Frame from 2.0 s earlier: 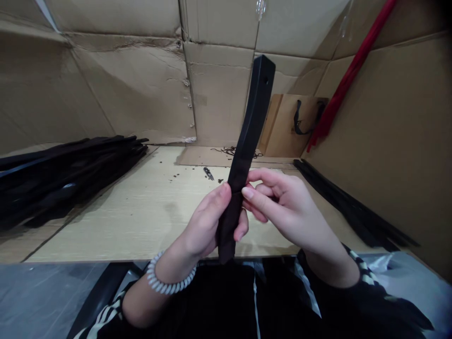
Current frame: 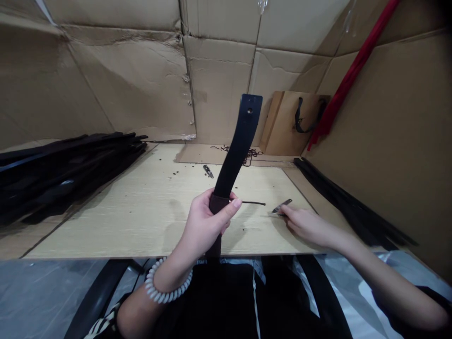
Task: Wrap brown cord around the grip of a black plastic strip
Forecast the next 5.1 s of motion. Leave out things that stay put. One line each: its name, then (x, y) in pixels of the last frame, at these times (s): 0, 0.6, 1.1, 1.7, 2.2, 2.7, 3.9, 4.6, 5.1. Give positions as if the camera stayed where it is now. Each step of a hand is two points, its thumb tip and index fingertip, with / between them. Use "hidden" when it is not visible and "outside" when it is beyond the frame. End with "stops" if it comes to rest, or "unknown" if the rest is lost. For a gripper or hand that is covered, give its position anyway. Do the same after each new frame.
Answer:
black plastic strip with brown cord grip: (230, 171) (237, 174) (241, 175) (241, 174) (242, 175) (249, 178) (260, 180) (260, 176) (264, 177)
black-handled thread snips: hidden (257, 186) (257, 188) (248, 202) (243, 205) (246, 209) (254, 214) (259, 211) (253, 218)
short piece of brown cord: (253, 202) (258, 207) (262, 213) (260, 216) (259, 225) (262, 226) (262, 231) (264, 236) (267, 237)
left hand: (243, 199)/(232, 202) (249, 202)/(237, 204) (253, 207)/(241, 209) (253, 212)/(244, 212) (256, 212)/(248, 210) (260, 215)/(255, 217) (266, 221)/(256, 217) (263, 230)/(246, 227) (266, 225)/(267, 223)
right hand: (290, 214)/(282, 215) (253, 195)/(254, 187) (251, 201)/(248, 200) (252, 206)/(252, 209) (241, 203)/(254, 211) (243, 209)/(257, 215) (256, 216)/(268, 213) (261, 220)/(273, 211) (254, 217)/(266, 223)

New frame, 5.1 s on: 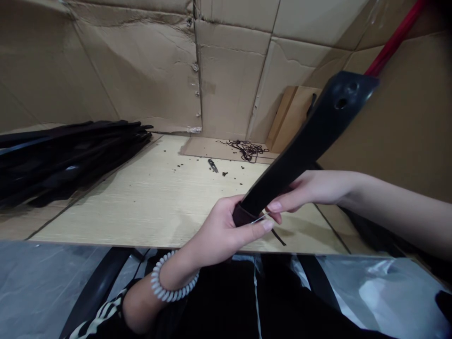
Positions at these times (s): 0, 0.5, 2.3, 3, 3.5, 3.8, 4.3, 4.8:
black plastic strip with brown cord grip: (279, 174) (279, 174) (285, 178) (290, 181) (290, 180) (296, 183) stops
black-handled thread snips: (265, 216) (264, 216) (268, 216) (272, 218) (272, 218) (275, 220) stops
short piece of brown cord: (278, 236) (277, 234) (278, 237) (279, 240) (279, 240) (281, 242) stops
left hand: (279, 224)/(279, 222) (279, 227)/(280, 223) (283, 228)/(279, 218) (283, 233)/(276, 227) (285, 232)/(282, 221) (284, 233)/(282, 228) (286, 234)/(276, 232) (282, 233)/(278, 230)
right hand: (269, 215)/(277, 222) (261, 220)/(275, 226) (269, 222)/(273, 223) (275, 224)/(279, 225) (273, 226)/(285, 226) (278, 227)/(272, 223) (281, 228)/(265, 222) unknown

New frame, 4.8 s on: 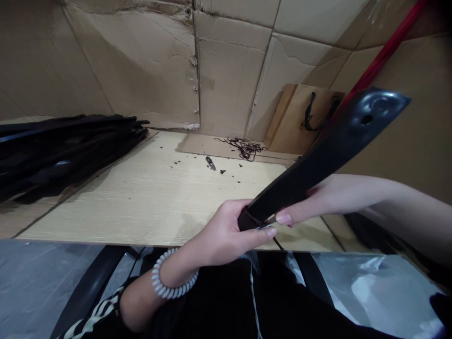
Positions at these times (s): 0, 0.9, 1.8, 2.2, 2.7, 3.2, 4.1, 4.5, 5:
black plastic strip with brown cord grip: (295, 181) (298, 183) (289, 178) (268, 176) (246, 168) (219, 164) (231, 167) (231, 167) (240, 167)
black-handled thread snips: (273, 220) (272, 221) (276, 218) (301, 208) (278, 205) (273, 193) (265, 174) stops
metal tweezers: hidden hidden hidden (281, 203) (281, 203) (281, 203) (283, 201) (283, 200) (269, 233)
short piece of brown cord: (278, 244) (279, 244) (275, 240) (269, 229) (256, 205) hidden hidden hidden hidden
left hand: (280, 231)/(276, 228) (284, 234)/(278, 230) (279, 235)/(271, 228) (271, 225)/(257, 219) (258, 204)/(242, 203) (232, 183)/(223, 189) (225, 195)/(216, 161) (224, 196)/(217, 162) (230, 198)/(227, 162)

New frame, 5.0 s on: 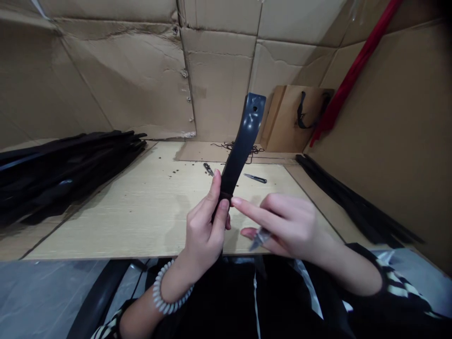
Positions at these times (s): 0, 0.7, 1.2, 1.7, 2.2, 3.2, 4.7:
black plastic strip with brown cord grip: (232, 174) (232, 175) (234, 176) (237, 177) (242, 178) stops
metal tweezers: (260, 238) (253, 234) (309, 210) hidden (305, 190) (291, 190) (291, 187)
left hand: (225, 205)/(217, 170) (222, 191)/(230, 199) (223, 191)/(232, 196) (227, 193)/(235, 199) (230, 197)/(237, 204) (231, 198)/(238, 206) (233, 197)/(240, 200)
right hand: (245, 227)/(239, 198) (246, 234)/(234, 197) (304, 218)/(284, 187) (330, 238)/(277, 187) (266, 198)/(263, 195) (250, 200)/(261, 194) (255, 191)/(263, 194)

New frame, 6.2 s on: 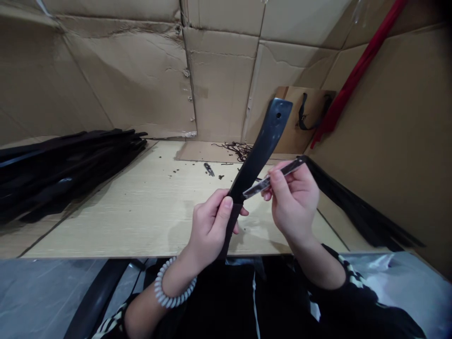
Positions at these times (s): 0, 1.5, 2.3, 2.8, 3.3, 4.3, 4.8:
black plastic strip with brown cord grip: (244, 179) (244, 179) (243, 178) (242, 177) (265, 173) hidden hidden
metal tweezers: (274, 177) (283, 175) (254, 191) (316, 160) (288, 176) (303, 194) (283, 207)
left hand: (231, 198)/(240, 200) (220, 196)/(229, 208) (219, 198)/(229, 209) (223, 206)/(238, 204) (264, 203)/(254, 194) unknown
right hand: (269, 172)/(268, 173) (277, 171)/(279, 175) (238, 193)/(247, 205) (323, 151)/(316, 171) (266, 167)/(255, 161) (298, 197)/(293, 188) (288, 211)/(282, 203)

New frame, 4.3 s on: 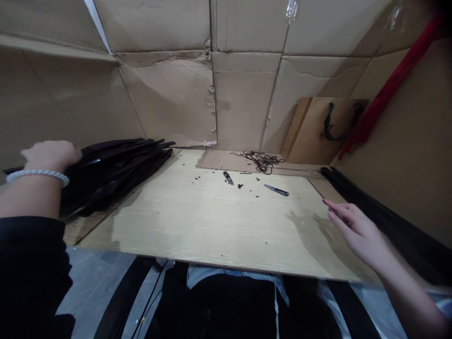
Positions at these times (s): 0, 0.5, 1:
metal tweezers: (333, 210) (308, 223) (306, 224)
right hand: (327, 214)/(321, 203) (315, 228)/(307, 218) (313, 228)/(305, 218)

